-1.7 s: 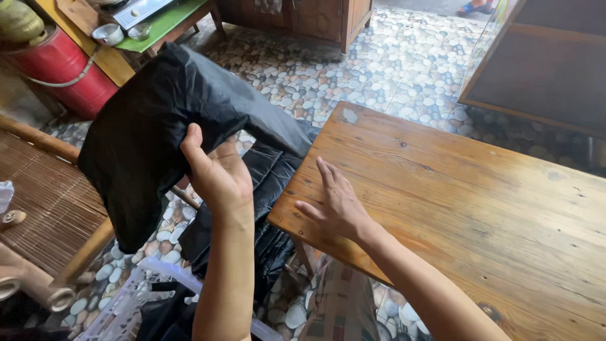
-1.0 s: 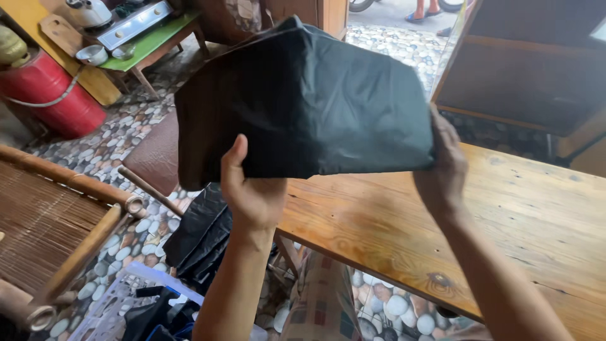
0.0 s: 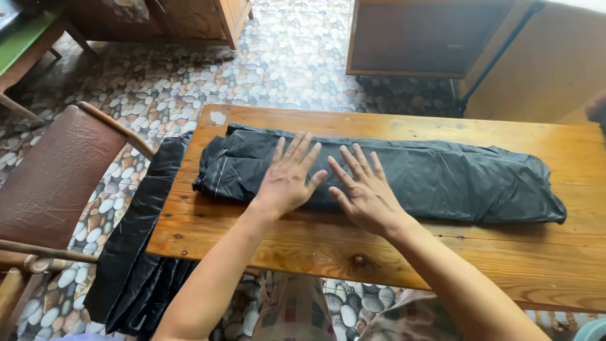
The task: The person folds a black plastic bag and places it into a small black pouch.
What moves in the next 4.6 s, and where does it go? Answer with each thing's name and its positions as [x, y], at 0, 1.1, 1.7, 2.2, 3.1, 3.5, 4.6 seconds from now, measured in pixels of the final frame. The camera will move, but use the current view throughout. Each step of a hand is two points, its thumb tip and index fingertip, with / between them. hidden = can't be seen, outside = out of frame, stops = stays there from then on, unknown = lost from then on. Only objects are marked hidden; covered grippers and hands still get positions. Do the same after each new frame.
black folded plastic raincoat: [383, 177] [381, 175] [381, 174] [381, 175] [380, 196] [392, 187] [392, 178]
left hand: [326, 175]/[320, 143] [254, 149]/[245, 134] [295, 157]/[289, 128] [281, 136]/[277, 134] [279, 219]/[272, 178] [300, 206]/[290, 164] [278, 213]/[266, 179]
right hand: [331, 191]/[330, 160] [503, 171]/[507, 156] [458, 180]/[465, 144] [452, 181]/[456, 140] [473, 252]/[481, 200] [474, 246]/[471, 195] [572, 222]/[578, 217]

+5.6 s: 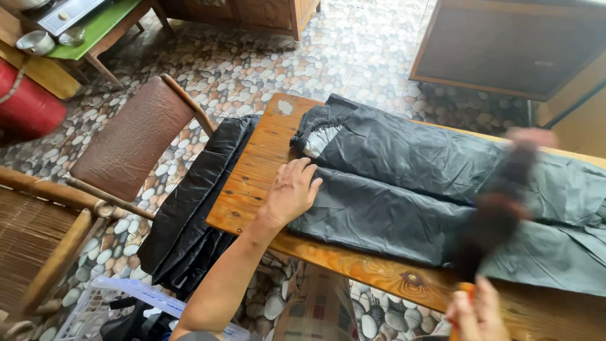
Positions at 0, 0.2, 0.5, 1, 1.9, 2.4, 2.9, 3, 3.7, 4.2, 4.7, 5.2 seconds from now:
black folded plastic raincoat: [454, 199] [454, 199] [454, 199] [465, 200] [470, 200] [472, 202] [472, 199] [472, 199] [471, 200] [476, 201] [476, 202] [468, 201]
feather duster with orange handle: [492, 223] [395, 216] outside outside outside [498, 227] [426, 229] [395, 235] outside outside outside [566, 230]
left hand: [321, 183]/[315, 170] [334, 169]/[325, 160] [345, 153]/[335, 138] [386, 150]/[389, 134] [393, 170]/[398, 169] [376, 259]/[360, 217] [358, 230]/[348, 203] [358, 229]/[342, 209] [404, 159]/[407, 128] [410, 157]/[408, 147] [381, 249]/[376, 208] [372, 246]/[363, 214]
right hand: [460, 299]/[474, 274] [434, 312]/[433, 277] [549, 320]/[569, 310] outside/[593, 336] [564, 323]/[575, 312] [438, 311]/[447, 283] [418, 314]/[423, 283] [423, 318]/[423, 283] [570, 333]/[571, 326] outside [508, 323]/[531, 301] [501, 309]/[521, 283]

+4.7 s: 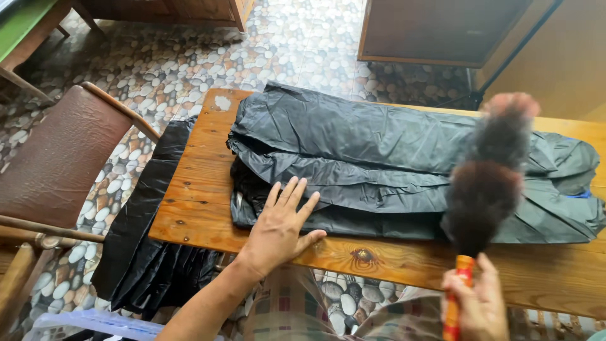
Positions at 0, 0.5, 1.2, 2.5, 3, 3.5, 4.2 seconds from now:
feather duster with orange handle: [485, 194] [472, 193] [547, 199] outside [494, 205] [338, 192] [554, 208]
left hand: [327, 233]/[319, 193] [319, 232]/[309, 201] [341, 148]/[335, 136] [370, 160]/[373, 169] [347, 221]/[342, 190] [307, 219]/[305, 188] [316, 219]/[306, 187]
right hand: [450, 281]/[469, 256] [444, 268]/[459, 241] [491, 253]/[509, 247] [545, 294]/[568, 285] [488, 289]/[495, 265] [385, 276]/[384, 242] [509, 266]/[523, 253]

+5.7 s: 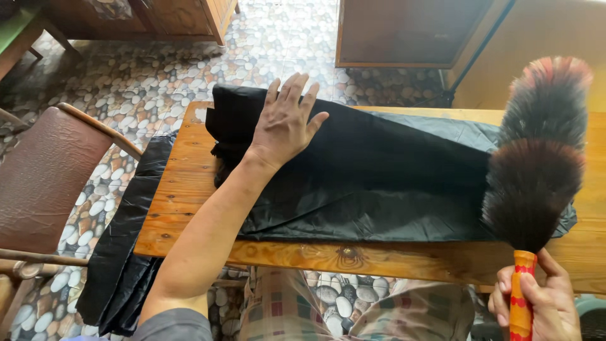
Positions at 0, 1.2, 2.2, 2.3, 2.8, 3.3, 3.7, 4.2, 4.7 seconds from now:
feather duster with orange handle: [533, 180] [343, 178] [522, 182] [520, 182] [509, 178] [362, 199] [338, 202] [389, 208] [415, 181]
left hand: [324, 116]/[315, 86] [299, 170]/[304, 140] [307, 172]/[336, 137] [308, 167]/[335, 137] [319, 150]/[326, 143] [328, 113]/[329, 107] [334, 106]/[338, 97] [330, 119]/[326, 115] [320, 173]/[321, 143]
right hand: [524, 279]/[534, 240] [398, 267]/[398, 233] [487, 249]/[495, 234] [486, 248]/[494, 233] [482, 250]/[491, 234] [406, 310]/[402, 270] [367, 303]/[359, 267] [409, 310]/[409, 278] [412, 278]/[417, 246]

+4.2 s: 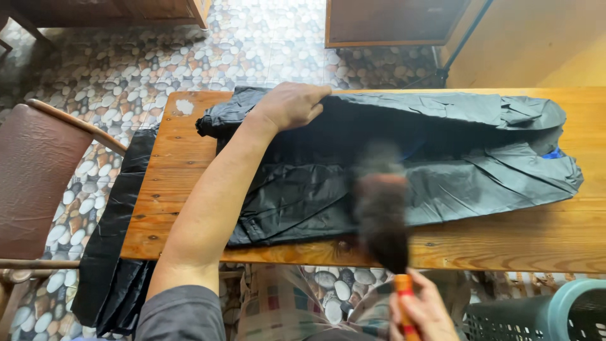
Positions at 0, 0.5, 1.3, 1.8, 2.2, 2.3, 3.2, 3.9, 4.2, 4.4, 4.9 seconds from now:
black folded plastic raincoat: [390, 161] [388, 162] [388, 161] [388, 161] [388, 161] [391, 162] [388, 170] [371, 167] [380, 169] stops
feather duster with orange handle: [383, 208] [411, 180] [456, 177] outside outside outside outside outside outside [561, 156] [495, 161]
left hand: [319, 106]/[314, 102] [310, 165]/[310, 132] [230, 148]/[217, 124] [313, 252]/[325, 204] [236, 226]/[267, 196] [217, 225]/[249, 198] [335, 167]/[322, 138] [260, 151]/[250, 130] [258, 151]/[248, 130] [251, 150]/[245, 132] [245, 146]/[239, 128]
right hand: [406, 302]/[406, 269] [409, 270]/[413, 236] [465, 223]/[464, 213] outside unknown

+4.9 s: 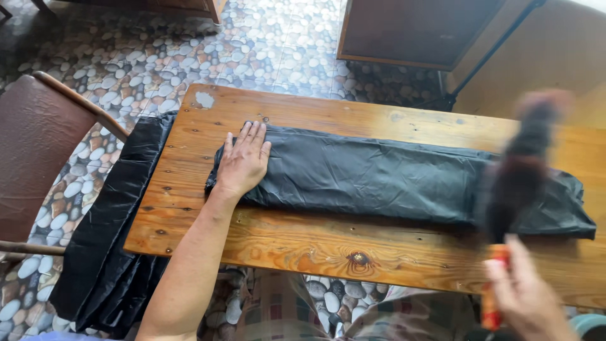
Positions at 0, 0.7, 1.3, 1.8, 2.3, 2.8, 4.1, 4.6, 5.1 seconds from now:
black folded plastic raincoat: [396, 180] [396, 180] [396, 180] [403, 183] [399, 191] [411, 159] [415, 168] stops
feather duster with orange handle: [519, 185] [436, 180] outside outside outside outside hidden [556, 187] [347, 178]
left hand: [270, 143]/[264, 124] [269, 143]/[260, 122] [272, 147]/[262, 126] [285, 150]/[290, 123] [282, 152]/[277, 141] [273, 169]/[274, 166] [271, 142]/[258, 119] [256, 134]/[251, 115] [250, 139]/[247, 117]
right hand: [495, 268]/[514, 243] [459, 280]/[463, 241] outside [507, 186]/[510, 144] [500, 189]/[506, 173] [536, 206]/[530, 192] unknown

